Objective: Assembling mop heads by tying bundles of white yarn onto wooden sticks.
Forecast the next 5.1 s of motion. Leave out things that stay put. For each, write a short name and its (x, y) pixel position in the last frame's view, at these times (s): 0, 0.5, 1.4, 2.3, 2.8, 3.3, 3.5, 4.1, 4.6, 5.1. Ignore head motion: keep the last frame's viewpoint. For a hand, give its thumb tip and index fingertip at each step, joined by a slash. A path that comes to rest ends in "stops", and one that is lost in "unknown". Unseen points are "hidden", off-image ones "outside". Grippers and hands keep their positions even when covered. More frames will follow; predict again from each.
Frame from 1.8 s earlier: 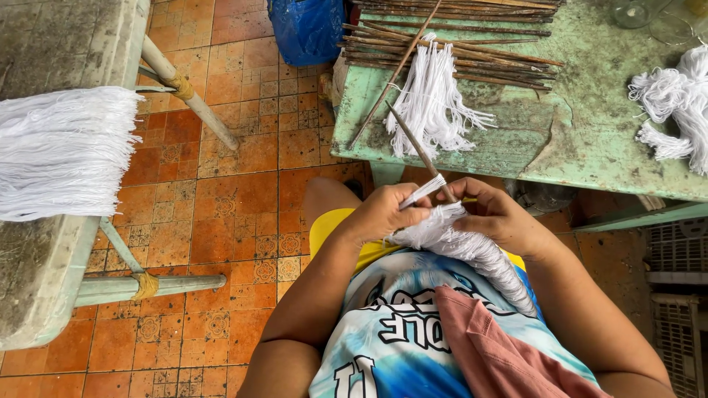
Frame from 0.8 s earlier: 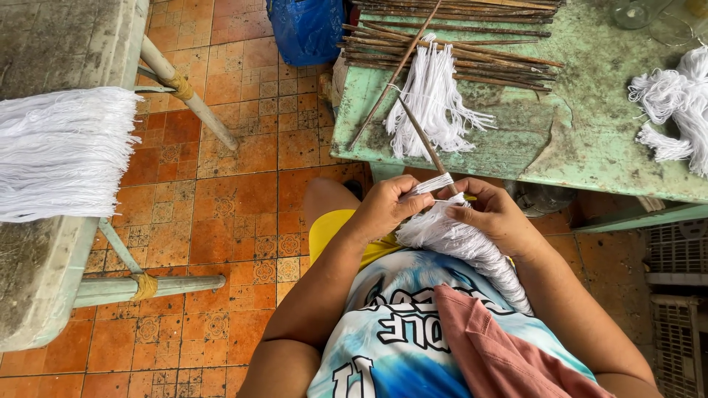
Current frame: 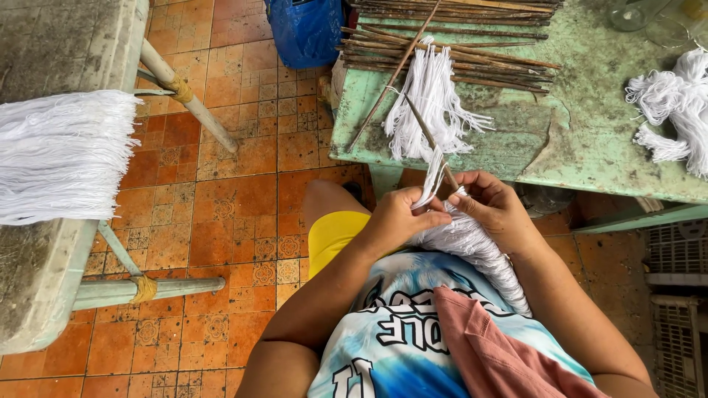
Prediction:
small bunch of white yarn strands: (431, 179) (437, 179) (422, 163) (432, 179) (430, 173) (424, 171) stops
left hand: (451, 221)/(445, 210) (450, 217)/(440, 201) (416, 173)/(416, 179) (438, 210)/(435, 199) (437, 188)/(419, 196) (432, 191)/(428, 195) (438, 218)/(435, 202) (433, 206)/(430, 201) (424, 183)/(422, 191) (429, 186)/(422, 191)
right hand: (446, 197)/(449, 180) (444, 196)/(448, 179) (441, 209)/(444, 179) (443, 209)/(445, 180) (444, 204)/(446, 195) (446, 201)/(445, 175) (442, 204)/(441, 176) (438, 207)/(440, 171) stops

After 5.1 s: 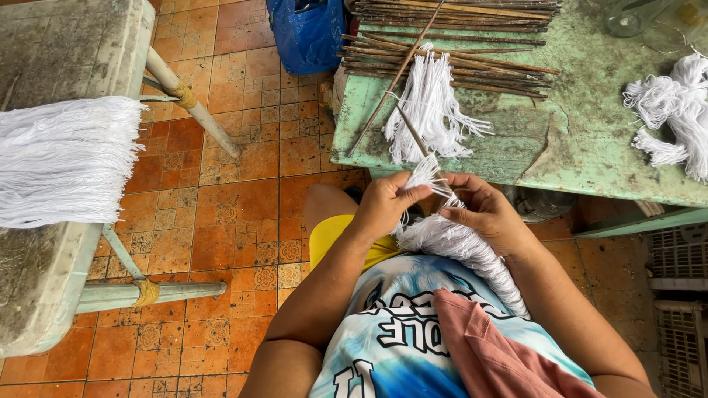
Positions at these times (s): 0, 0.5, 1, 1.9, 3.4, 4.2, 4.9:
small bunch of white yarn strands: (423, 174) (424, 175) (428, 176) (430, 182) (424, 176) (424, 180) (408, 169)
left hand: (429, 189)/(422, 195) (425, 190)/(421, 198) (415, 179)/(425, 196) (443, 216)/(439, 204) (431, 209)/(427, 204) (442, 217)/(436, 207) (406, 185)/(409, 186)

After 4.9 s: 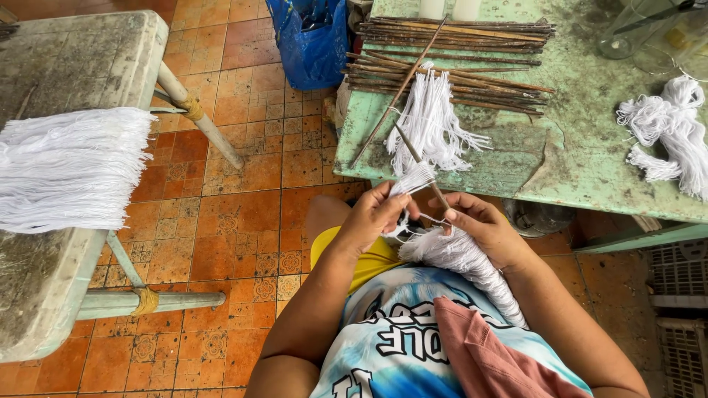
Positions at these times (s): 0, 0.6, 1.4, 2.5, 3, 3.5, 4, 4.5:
pointed wooden stick: (428, 178) (422, 186) (413, 190) (439, 173) stops
small bunch of white yarn strands: (412, 181) (401, 196) (402, 198) (430, 188) (430, 187) (428, 188) stops
left hand: (409, 197)/(412, 198) (333, 234)/(327, 222) (405, 167)/(416, 172) (415, 190)/(418, 195) (419, 193)/(417, 196) (417, 193)/(415, 195) (410, 184)/(412, 194) (415, 192)/(412, 197)
right hand: (443, 213)/(435, 204) (437, 226)/(421, 202) (411, 203)/(414, 194) (430, 191)/(433, 193) stops

